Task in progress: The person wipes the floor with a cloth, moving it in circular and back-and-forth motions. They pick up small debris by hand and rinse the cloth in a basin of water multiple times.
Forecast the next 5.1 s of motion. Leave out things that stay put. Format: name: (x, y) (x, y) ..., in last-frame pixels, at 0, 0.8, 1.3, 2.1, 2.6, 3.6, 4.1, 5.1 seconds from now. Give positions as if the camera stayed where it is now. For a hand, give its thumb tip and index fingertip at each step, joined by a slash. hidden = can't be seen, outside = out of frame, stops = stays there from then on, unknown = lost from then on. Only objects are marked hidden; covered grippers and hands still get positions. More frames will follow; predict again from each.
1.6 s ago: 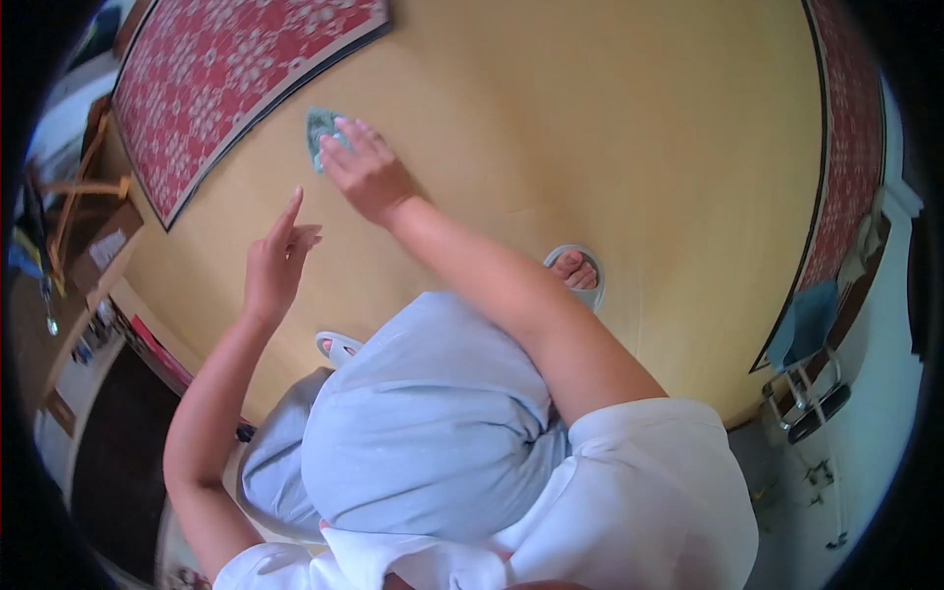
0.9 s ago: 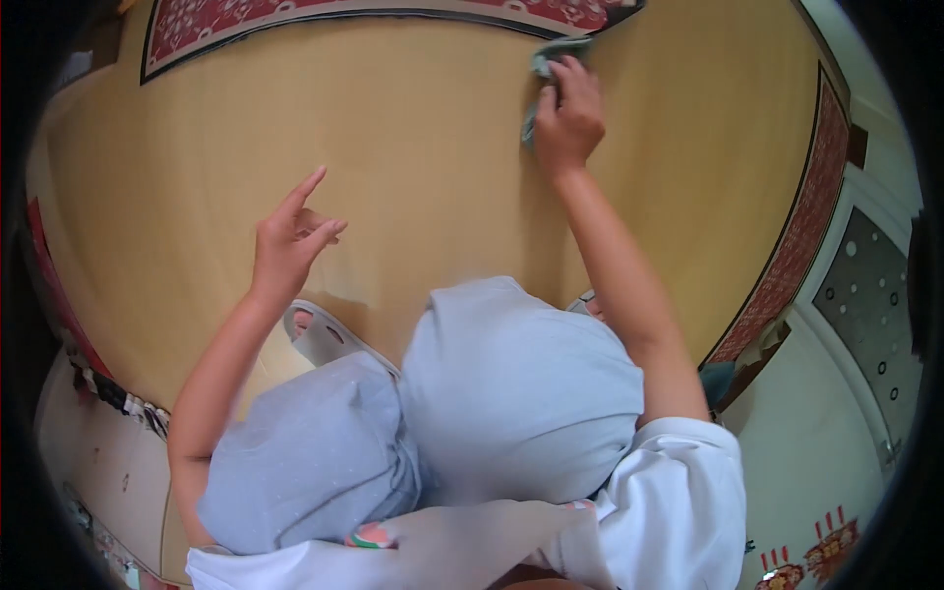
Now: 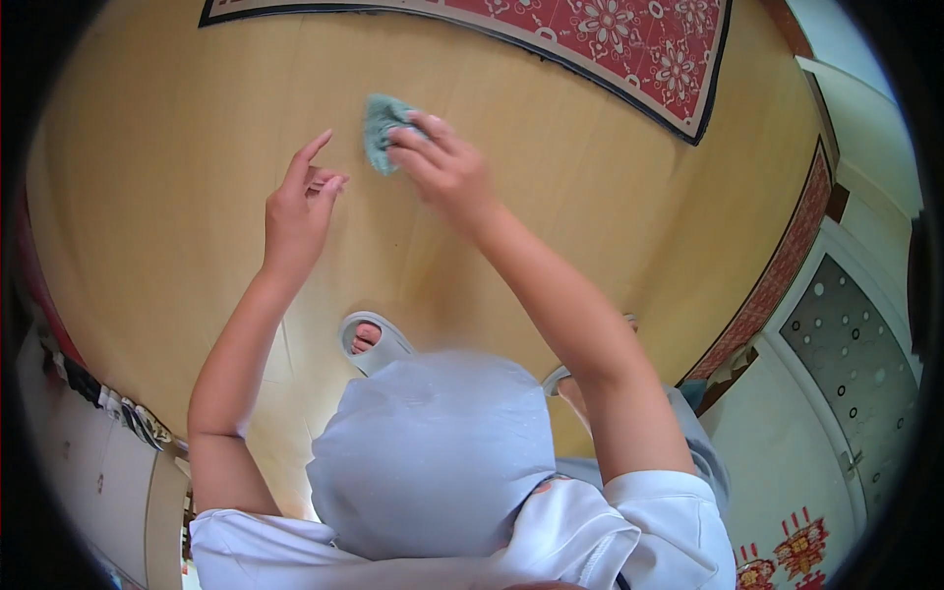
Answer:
green cleaning cloth: (386, 130) (456, 131) (621, 265) (554, 226) (552, 236) (589, 235) (551, 208) (568, 224)
small dark clump of debris: hidden hidden (447, 136) (425, 156) stops
left hand: (336, 178)/(329, 137) (432, 155)/(437, 137) (443, 168)/(447, 140) (501, 193)/(493, 147) (549, 217)/(556, 164) (482, 187)/(453, 123) (508, 213)/(485, 150) (504, 189)/(493, 140)
right hand: (415, 156)/(401, 150) (451, 171)/(448, 151) (638, 258)/(649, 254) (600, 198)/(564, 170) (579, 236)/(562, 175) (625, 215)/(581, 171) (574, 184)/(586, 152) (620, 242)/(647, 169)

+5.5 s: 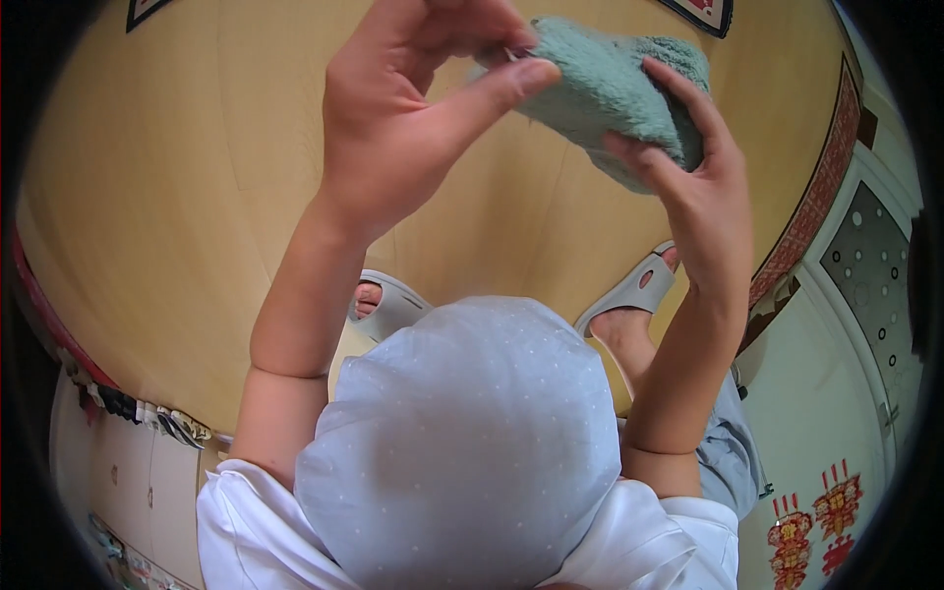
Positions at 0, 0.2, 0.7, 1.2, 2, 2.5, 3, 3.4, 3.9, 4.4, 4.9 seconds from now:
green cleaning cloth: (612, 96) (680, 104) (731, 218) (702, 154) (691, 186) (709, 203) (701, 100) (561, 23) (576, 60) (672, 119) (633, 82)
left hand: (528, 60)/(508, 5) (516, 30)/outside (555, 101)/(567, 38) (527, 94)/(575, 72) (510, 80)/(538, 55) (506, 80)/(529, 58) (495, 85)/(516, 60) (460, 77)/(484, 33) (430, 73)/(452, 49) (514, 66)/(544, 45) (607, 134)/(604, 102)
right hand: (633, 129)/(647, 68) (706, 141)/(697, 120) (763, 233)/(757, 220) (682, 163)/(700, 159) (711, 191)/(717, 190) (728, 204)/(751, 214) (700, 104)/(713, 91) (556, 47)/(598, 8) (601, 40)/(587, 18) (711, 136)/(690, 106) (659, 108)/(623, 67)

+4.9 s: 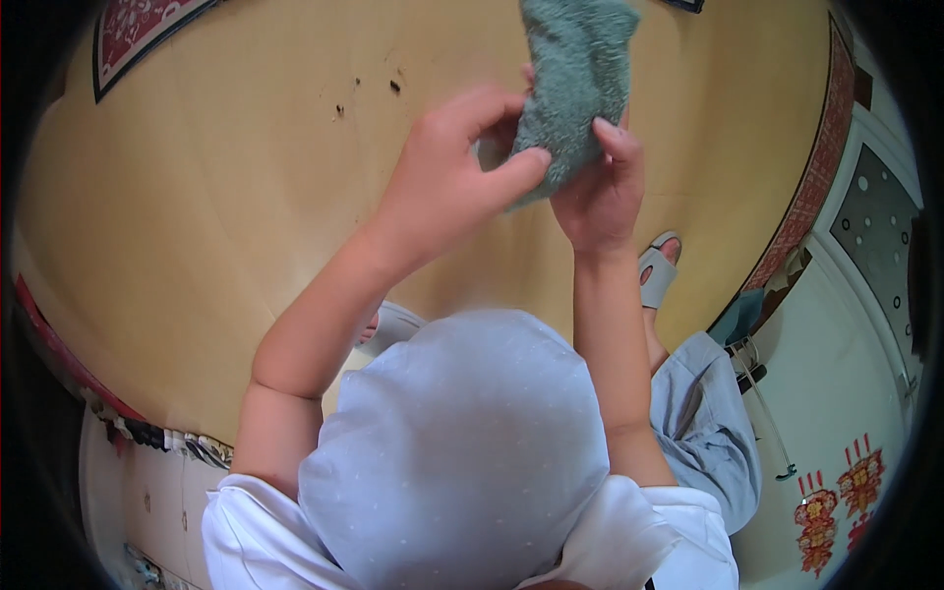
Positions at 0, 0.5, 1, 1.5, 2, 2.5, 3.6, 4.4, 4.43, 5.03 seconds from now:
green cleaning cloth: (572, 88) (703, 144) (469, 6) (690, 142) (468, 75) (608, 146) (730, 177) (678, 195) (679, 195) (734, 220)
left hand: (544, 160)/(541, 119) (462, 142)/(469, 117) (315, 122)/(306, 86) (412, 135)/(397, 74) (407, 157)/(415, 115) (473, 148)/(479, 111) (401, 103)/(411, 83) (608, 179)/(623, 140) (601, 179)/(617, 142) (487, 86)/(498, 68)
right hand: (607, 115)/(564, 69) (738, 141)/(738, 126) (425, 47)/outside (702, 134)/(726, 118) (462, 108)/(472, 47) (659, 129)/(616, 92) (761, 195)/(737, 152) (712, 200)/(685, 147) (714, 200)/(689, 147) (766, 237)/(738, 189)

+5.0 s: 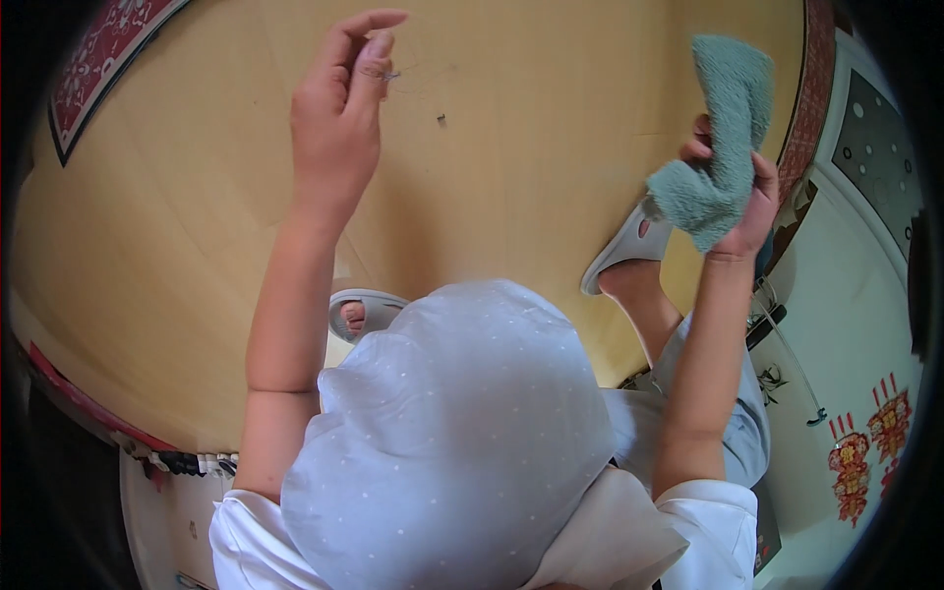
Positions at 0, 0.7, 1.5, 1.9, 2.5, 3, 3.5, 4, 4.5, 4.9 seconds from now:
green cleaning cloth: (723, 145) (678, 195) (643, 68) (629, 19) (247, 198) outside outside (206, 248) (198, 266) (89, 128)
left hand: (390, 44)/(403, 24) (357, 135)/(335, 92) (365, 145)/(327, 90) (474, 160)/(469, 96) (403, 281)/(414, 265) (355, 218)/(351, 203) (379, 227)/(380, 207) (415, 225)/(421, 189) (466, 210)/(469, 175) (447, 202)/(440, 163)
right hand: (762, 160)/(721, 109) (693, 179)/(704, 172) (636, 105)/(644, 63) (602, 26)/(631, 4) (285, 180)/(235, 201) outside (276, 1)/outside (240, 222)/(201, 250) (221, 256)/(196, 269) (130, 134)/(89, 152)

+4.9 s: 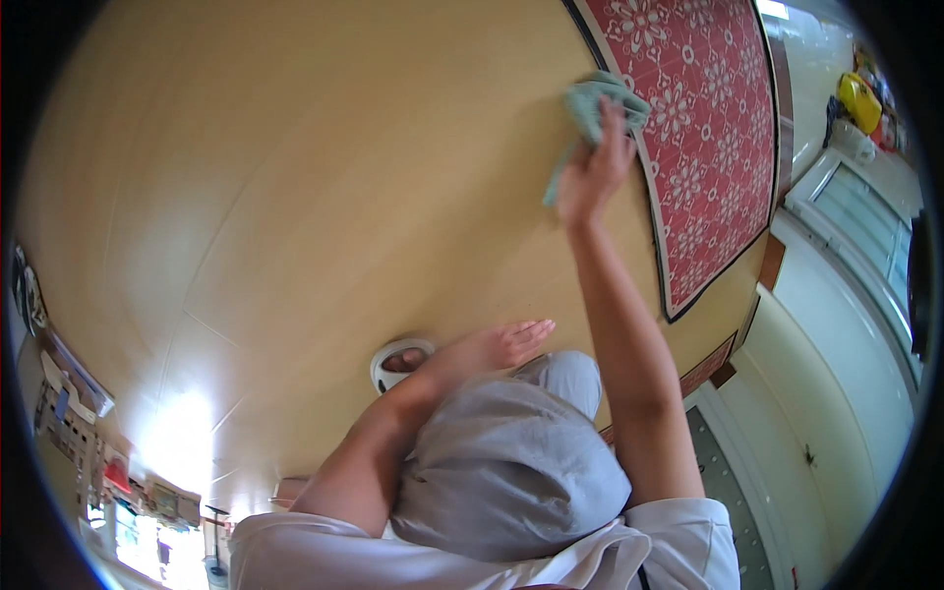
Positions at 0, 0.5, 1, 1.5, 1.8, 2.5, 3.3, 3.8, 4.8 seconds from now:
green cleaning cloth: (599, 115) (568, 59) outside (375, 207) (560, 19) (596, 153) (606, 253) (648, 271) (672, 265)
left hand: (525, 348)/(544, 332) (526, 343)/(544, 326) (530, 343)/(546, 327) (529, 347)/(544, 329) (528, 345)/(545, 329) (521, 343)/(539, 329) (513, 331)/(533, 324) (499, 325)/(525, 316) (470, 278)/(476, 270)
right hand: (571, 154)/(577, 108) (553, 106)/(538, 62) (533, 12)/outside (421, 213)/(383, 199) (546, 46)/(547, 14) (576, 187)/(574, 162) (593, 271)/(607, 253) (629, 286)/(646, 269) (658, 278)/(676, 266)

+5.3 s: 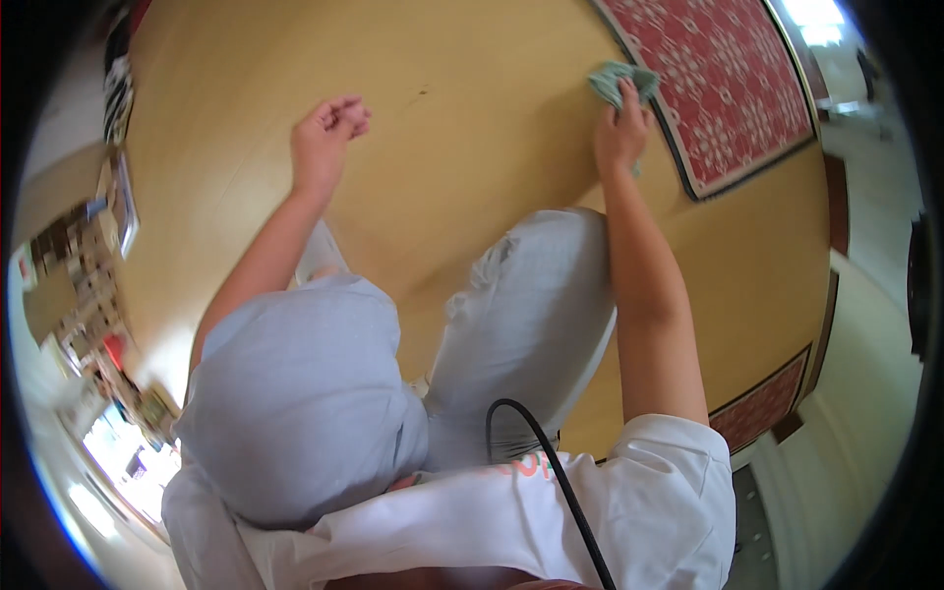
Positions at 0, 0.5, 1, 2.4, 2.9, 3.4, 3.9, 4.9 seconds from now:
green cleaning cloth: (622, 86) (581, 64) (337, 130) outside (308, 98) (386, 45) (327, 142) (284, 154)
left hand: (353, 108)/(357, 103) (301, 223)/(308, 219) (292, 235)/(290, 225) (317, 214)/(317, 209) (298, 216)/(298, 229) (299, 211)/(297, 208) (304, 221)/(306, 233) (269, 205)/(282, 215)
right hand: (613, 99)/(621, 77) (568, 71)/(586, 56) (353, 136)/(341, 119) (427, 7)/outside (337, 104)/(300, 93) (402, 64)/(373, 40) (350, 166)/(322, 143) (304, 166)/(291, 136)

